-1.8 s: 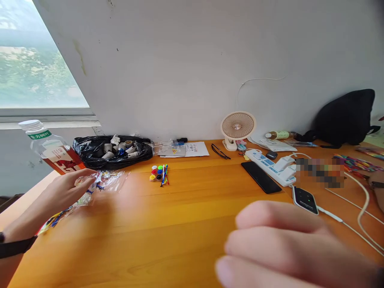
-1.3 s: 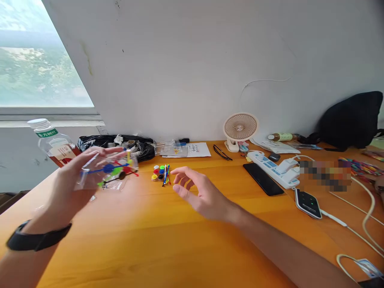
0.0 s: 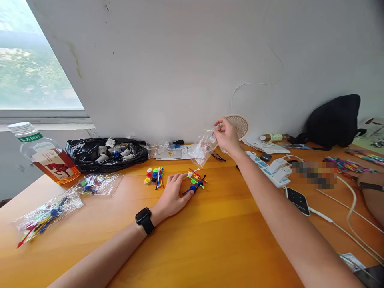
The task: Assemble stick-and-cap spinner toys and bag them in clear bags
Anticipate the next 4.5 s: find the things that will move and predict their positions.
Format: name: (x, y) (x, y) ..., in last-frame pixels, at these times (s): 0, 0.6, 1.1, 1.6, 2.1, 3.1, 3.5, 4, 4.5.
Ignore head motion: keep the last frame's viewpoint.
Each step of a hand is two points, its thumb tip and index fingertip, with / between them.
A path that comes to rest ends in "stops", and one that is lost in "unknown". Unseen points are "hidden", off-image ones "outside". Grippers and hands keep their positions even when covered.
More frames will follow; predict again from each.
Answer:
clear plastic bag: (203, 148) (167, 148) (166, 151) stops
white stick: hidden hidden (178, 168) (167, 148) (167, 159) (178, 170) stops
white cap: hidden hidden (177, 169) (168, 149) (169, 158) (168, 167) (167, 170) stops
green stick: (197, 183) (197, 183) (197, 183) (197, 183) (197, 183) (197, 183) (192, 182) (178, 159) (186, 158)
green cap: hidden (194, 182) (194, 182) (194, 182) (194, 182) (194, 182) (187, 171) (177, 156) (176, 170)
left hand: (191, 192)/(191, 176) (192, 189)/(193, 179) (176, 166)/(176, 168) (172, 151)/(168, 146) (174, 161)/(169, 158) (172, 172)/(174, 170) (169, 173)/(170, 172) (179, 161)/(179, 156) (176, 172)/(178, 171)
right hand: (214, 132)/(211, 128) (173, 142)/(172, 142) (193, 169)/(195, 167) (166, 155)/(170, 152) (170, 160)/(171, 157) (186, 167)/(184, 164) (196, 189)/(194, 181) (176, 157)/(180, 154) (183, 166)/(184, 165)

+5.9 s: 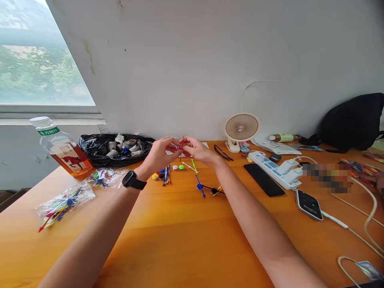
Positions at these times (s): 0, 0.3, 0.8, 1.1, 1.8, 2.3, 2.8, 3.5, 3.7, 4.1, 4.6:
red stick: (181, 150) (181, 150) hidden hidden hidden (194, 169) stops
red cap: (181, 147) (178, 152) (176, 172) stops
blue stick: (200, 187) (200, 187) (200, 187) (202, 189) (191, 176) (181, 151) (189, 157) (191, 164) (191, 167) (192, 171) (192, 171)
blue cap: (200, 186) (200, 186) (200, 186) (201, 187) (188, 176) (179, 153) (185, 171) (181, 173) stops
black stick: (214, 190) (214, 190) (214, 190) (214, 190) (214, 190) (214, 190) (214, 190) (214, 190) (214, 190) (212, 191) (193, 159)
black cap: (214, 190) (214, 190) (214, 190) (214, 190) (214, 190) (214, 190) (214, 190) (214, 190) (214, 190) (209, 190) (188, 155)
left hand: (183, 152)/(182, 148) (179, 161)/(179, 159) (177, 179)/(177, 179) (176, 174)/(178, 169) (174, 156)/(173, 158) (181, 156)/(182, 153) (185, 174)/(188, 171) (189, 176)/(192, 173) (211, 193)/(215, 181) (210, 195)/(214, 190) (193, 162)/(187, 152)
right hand: (180, 148)/(180, 146) (182, 153)/(180, 155) (193, 172)/(199, 173) (200, 190)/(204, 183) (186, 180)/(188, 176) (179, 153)/(181, 151) (189, 162)/(189, 164) (190, 169)/(187, 162) (192, 160)/(191, 157) (194, 164)/(191, 162) (192, 155)/(190, 155)

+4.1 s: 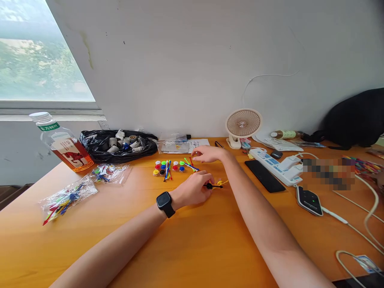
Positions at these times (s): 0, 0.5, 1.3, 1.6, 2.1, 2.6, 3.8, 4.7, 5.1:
black stick: (213, 186) (193, 155) (191, 156) (197, 165) (193, 170) stops
black cap: (209, 186) (189, 151) (186, 168) (184, 175) stops
yellow stick: (221, 183) (221, 183) (221, 183) (221, 183) (218, 190) (221, 193) (179, 151) (190, 165) hidden
yellow cap: (220, 183) (220, 183) (220, 183) (220, 183) (219, 187) (218, 190) (179, 149) (175, 174) hidden
left hand: (211, 191)/(214, 186) (194, 158)/(188, 148) (189, 176)/(189, 174) (186, 179)/(185, 177) (218, 202)/(215, 195) (206, 190)/(214, 193) (182, 155)/(181, 155) (177, 178)/(178, 173) (186, 179)/(186, 166)
right hand: (194, 160)/(192, 158) (192, 151)/(190, 151) (191, 160)/(191, 160) (193, 161)/(192, 158) (188, 168)/(188, 159) (188, 163)/(188, 160) (178, 154)/(179, 152) (187, 172)/(188, 162) (189, 169)/(187, 160)

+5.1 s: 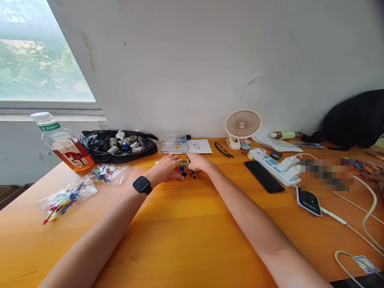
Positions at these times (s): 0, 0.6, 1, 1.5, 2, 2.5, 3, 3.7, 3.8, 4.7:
clear plastic bag: (111, 174) (111, 174) (111, 174) (111, 174) (111, 174) (110, 174) (129, 183) (208, 173) (211, 171) (187, 137)
black stick: (192, 171) (189, 174) (184, 174) (183, 173) (182, 173) (182, 173) (182, 173) hidden hidden hidden
white stick: hidden hidden hidden hidden hidden hidden (134, 196) (211, 187) (212, 184) (223, 171)
white cap: hidden hidden hidden hidden hidden hidden hidden (213, 185) (213, 183) (222, 170)
blue spinner toy: hidden hidden hidden hidden hidden hidden (124, 185) (197, 171) (198, 167) (203, 170)
left hand: (186, 180)/(186, 166) (181, 177)/(181, 162) (182, 176)/(182, 164) (177, 168)/(180, 159) (154, 160)/(154, 155) (109, 174)/(111, 162) (126, 175)/(135, 166) (202, 162)/(203, 147) (200, 157)/(201, 146) (184, 136)/(181, 130)
right hand: (188, 170)/(186, 161) (185, 173)/(183, 163) (181, 170)/(179, 161) (183, 168)/(179, 161) (181, 167)/(179, 162) (186, 157)/(185, 154) (179, 166)/(179, 163) (205, 165)/(203, 164) (206, 160)/(203, 159) (207, 138)/(207, 140)

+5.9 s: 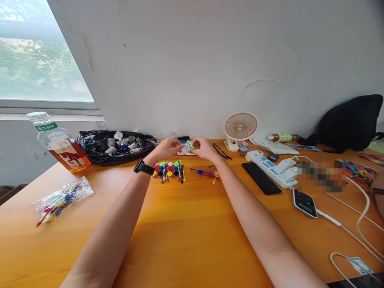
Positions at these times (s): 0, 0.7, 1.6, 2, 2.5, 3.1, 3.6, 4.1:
green stick: (190, 146) (183, 153) (196, 147) (204, 160) (205, 163) stops
green cap: (190, 146) hidden (195, 146) (195, 165) stops
white stick: hidden hidden hidden hidden (227, 175) (198, 138) (195, 141) (195, 157)
white cap: hidden hidden hidden hidden (224, 171) (198, 142) (194, 143) (191, 152)
left hand: (186, 147)/(184, 150) (182, 154)/(184, 151) (194, 154)/(194, 152) (197, 169)/(197, 166) (192, 160)/(193, 156) (204, 151)/(200, 143) (198, 147)/(197, 144) (191, 159)/(192, 157)
right hand: (187, 152)/(192, 148) (202, 176)/(199, 169) (195, 150)/(194, 151) (205, 160)/(202, 157) (223, 177)/(226, 173) (195, 146)/(201, 142) (193, 144)/(194, 140) (187, 156)/(195, 158)

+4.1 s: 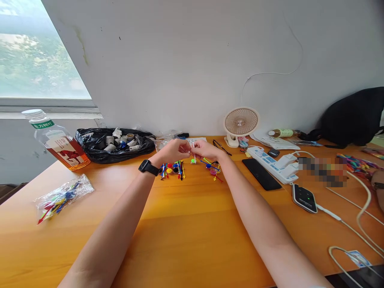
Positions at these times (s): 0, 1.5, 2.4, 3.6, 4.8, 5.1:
white stick: (194, 154) (199, 164) stops
white cap: (190, 149) (188, 161) (188, 161) hidden hidden hidden
red stick: (217, 175) (216, 174) (195, 138) (190, 154) hidden hidden
red cap: (214, 171) (214, 172) (194, 134) (188, 154) (187, 167) (187, 167)
left hand: (190, 155)/(191, 154) (189, 154)/(189, 155) (197, 139)/(196, 137) (192, 162)/(185, 160) (189, 169)/(191, 163) (188, 168)/(189, 164)
right hand: (187, 153)/(194, 154) (213, 178)/(215, 170) (193, 136)/(195, 132) (186, 155)/(192, 158) (197, 165)/(198, 157) (196, 162)/(193, 159)

